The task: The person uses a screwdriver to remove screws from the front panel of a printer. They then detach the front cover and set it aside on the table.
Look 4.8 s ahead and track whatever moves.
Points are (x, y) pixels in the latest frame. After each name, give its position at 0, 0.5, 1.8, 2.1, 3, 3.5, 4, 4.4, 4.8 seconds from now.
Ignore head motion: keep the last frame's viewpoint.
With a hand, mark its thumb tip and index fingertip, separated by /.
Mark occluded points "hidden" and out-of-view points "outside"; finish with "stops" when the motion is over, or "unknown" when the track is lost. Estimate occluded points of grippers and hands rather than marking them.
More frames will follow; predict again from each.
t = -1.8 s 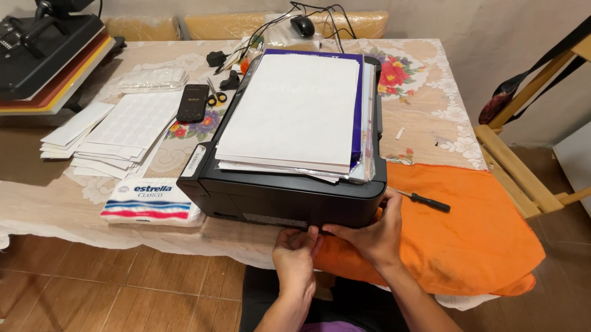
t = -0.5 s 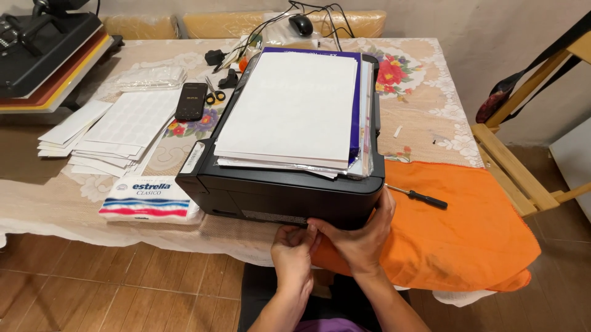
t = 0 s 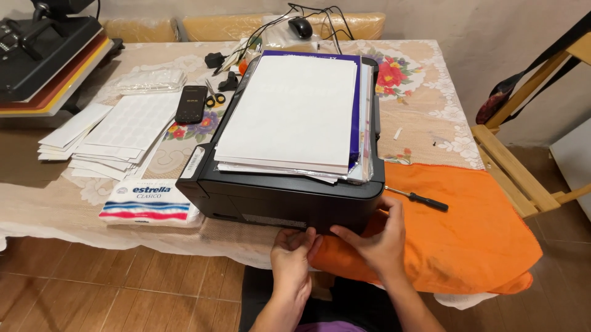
left hand: (312, 229)/(301, 233) (310, 231)/(301, 233) (335, 246)/(313, 223) (338, 247)/(315, 223) (322, 249)/(318, 226) (332, 250)/(317, 228) (319, 246)/(316, 224) stops
right hand: (335, 226)/(374, 202) (339, 229)/(366, 193) (344, 228)/(375, 200) (344, 229)/(378, 202) (347, 228)/(372, 187) (343, 235)/(378, 204) stops

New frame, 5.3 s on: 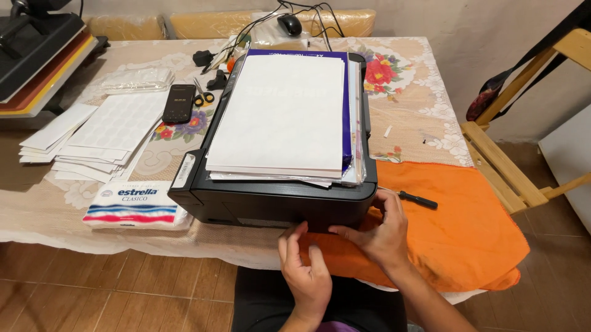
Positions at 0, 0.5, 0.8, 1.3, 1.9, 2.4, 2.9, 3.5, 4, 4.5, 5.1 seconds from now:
left hand: (310, 246)/(307, 225) (305, 246)/(307, 225) (304, 247)/(307, 226) (315, 249)/(305, 223) (305, 251)/(307, 226) (309, 257)/(305, 227) (297, 252)/(292, 235) (284, 204)/(286, 192) (290, 201)/(282, 192) (288, 200)/(281, 192) (291, 220)/(279, 210)
right hand: (332, 226)/(368, 198) (321, 226)/(368, 192) (325, 225)/(367, 201) (317, 233)/(367, 191) (317, 227)/(367, 200) (321, 229)/(373, 190) (321, 239)/(301, 228) (305, 236)/(290, 225) (303, 235)/(294, 219) (309, 233)/(308, 223) (338, 267)/(327, 258)

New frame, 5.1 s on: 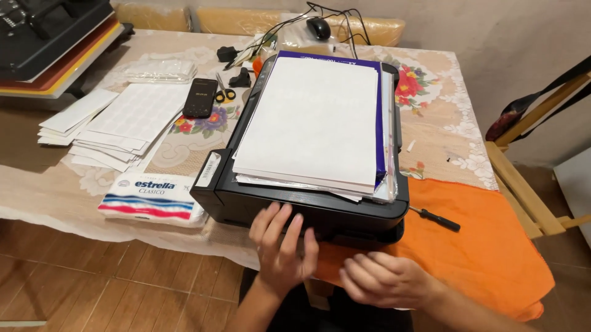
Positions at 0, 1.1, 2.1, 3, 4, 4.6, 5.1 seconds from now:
black-handled screwdriver: (433, 218) (433, 218) (433, 218) (434, 255) (359, 287) stops
curved black plastic printer cover: (371, 236) (468, 266) (466, 192) stops
left hand: (311, 229)/(301, 220) (386, 281)/(388, 269) (368, 273)/(371, 269) (349, 260)/(347, 249) (366, 276)/(362, 275) stops
right hand: (354, 282)/(343, 272) (477, 274)/(497, 255) (503, 200)/(498, 192) (441, 274)/(438, 260) (360, 305)/(359, 293) stops

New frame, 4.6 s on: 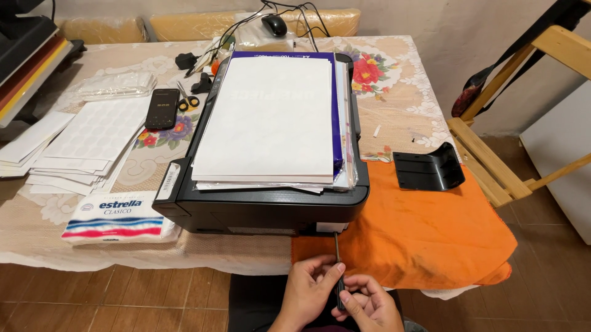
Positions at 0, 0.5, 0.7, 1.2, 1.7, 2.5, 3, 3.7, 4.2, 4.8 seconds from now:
right hand: (343, 295)/(343, 282) (342, 294)/(341, 283) (343, 294)/(339, 285) (342, 292)/(327, 277) (340, 291)/(331, 279) (335, 290)/(323, 292) (334, 287)/(323, 289) (329, 291)/(335, 295) (333, 298)/(340, 295) (334, 295)/(339, 287)

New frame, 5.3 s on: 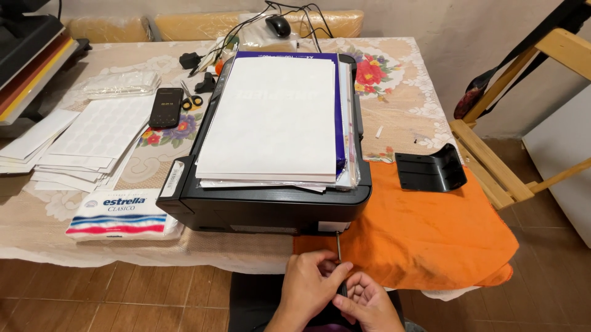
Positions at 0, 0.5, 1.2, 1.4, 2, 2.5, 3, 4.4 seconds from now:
black-handled screwdriver: (341, 273) (339, 273) (338, 272) (336, 266) (324, 264) (323, 264) (326, 266) (346, 277)
small screw: hidden hidden hidden hidden (334, 235) (334, 233) (379, 222) hidden
left hand: (350, 263)/(342, 264) (349, 263)/(340, 267) (347, 262)/(339, 261) (342, 260)/(340, 265) (331, 265)/(329, 271) (329, 266)/(327, 268) (333, 268)/(330, 267) (354, 277)/(350, 276)
right hand: (335, 298)/(347, 291) (333, 295)/(344, 288) (331, 296)/(338, 287) (347, 288)/(340, 281) (337, 238)/(346, 238) (337, 235)/(343, 238) (379, 221)/(383, 227) (396, 140)/(396, 131)

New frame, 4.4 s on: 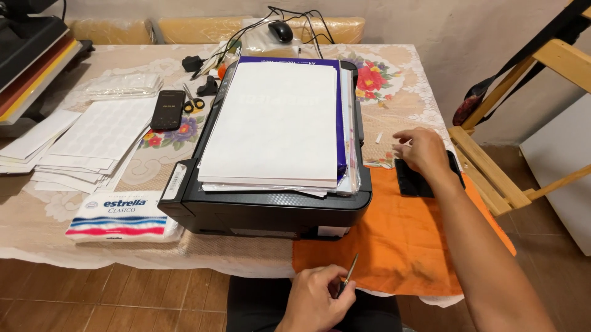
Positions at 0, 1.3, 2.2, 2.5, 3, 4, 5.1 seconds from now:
black-handled screwdriver: (344, 283) (395, 129) (375, 147) stops
left hand: (352, 283)/(348, 282) (381, 283)/(363, 279) (326, 259)/(313, 249) (327, 251)/(316, 244) (330, 244)/(315, 226) (321, 232)/(319, 228) (323, 232)/(319, 227)
right hand: (396, 146)/(396, 138) (393, 116)/(391, 118) (375, 231)/(374, 223) (347, 240)/(354, 225) (340, 233)/(350, 218) stops

